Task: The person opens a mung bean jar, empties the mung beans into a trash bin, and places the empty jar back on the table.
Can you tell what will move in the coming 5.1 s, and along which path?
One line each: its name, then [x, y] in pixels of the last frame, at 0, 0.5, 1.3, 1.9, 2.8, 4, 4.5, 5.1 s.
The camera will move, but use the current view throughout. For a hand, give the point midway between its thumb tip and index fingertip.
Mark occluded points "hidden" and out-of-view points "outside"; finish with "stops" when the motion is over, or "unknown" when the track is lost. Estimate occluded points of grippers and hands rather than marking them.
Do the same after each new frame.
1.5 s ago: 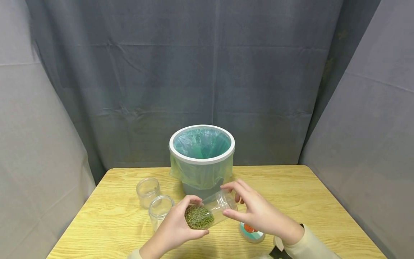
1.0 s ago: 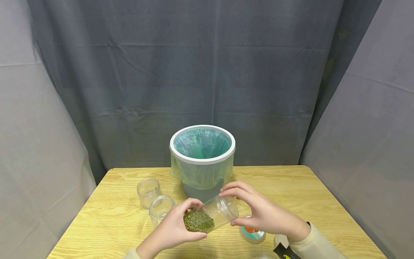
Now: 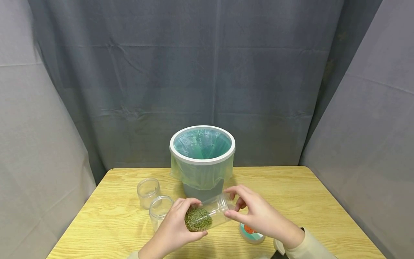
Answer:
clear plastic mung bean jar: [208, 214] [208, 217] [206, 216] [205, 219] [201, 211] [185, 210] stops
clear plastic jar lid: [229, 205] [230, 212] [227, 207] [228, 212] [242, 200] [281, 206] [285, 213] [285, 217]
green mung beans: [198, 219] [198, 221] [197, 220] [196, 224] [192, 220] [183, 218] [186, 222] [186, 221]
left hand: [210, 217] [210, 219] [210, 218] [210, 221] [205, 215] [193, 213] stops
right hand: [229, 201] [232, 209] [232, 199] [229, 208] [244, 199] [279, 203] [284, 209] [283, 214]

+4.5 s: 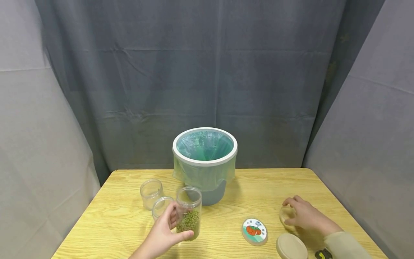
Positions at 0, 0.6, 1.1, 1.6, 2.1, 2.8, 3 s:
clear plastic mung bean jar: [188, 213] [189, 212] [188, 212] [179, 195] [177, 183] [177, 168] [177, 162]
green mung beans: [188, 222] [188, 222] [187, 220] [176, 204] [173, 192] [172, 177] [171, 172]
left hand: [197, 216] [198, 214] [196, 213] [187, 197] [185, 186] [183, 172] [182, 167]
right hand: [287, 211] [285, 216] [284, 211] [280, 193] [272, 176] [257, 158] [254, 152]

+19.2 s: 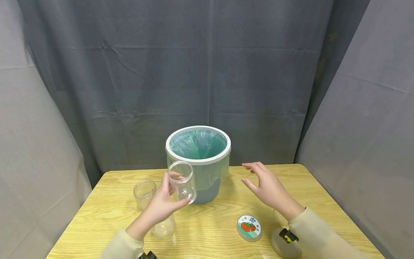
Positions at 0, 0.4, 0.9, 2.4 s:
clear plastic mung bean jar: [182, 183] [184, 194] [186, 203] [192, 220]
left hand: [191, 186] [193, 197] [195, 206] [199, 222]
right hand: [247, 171] [246, 180] [241, 190] [242, 201]

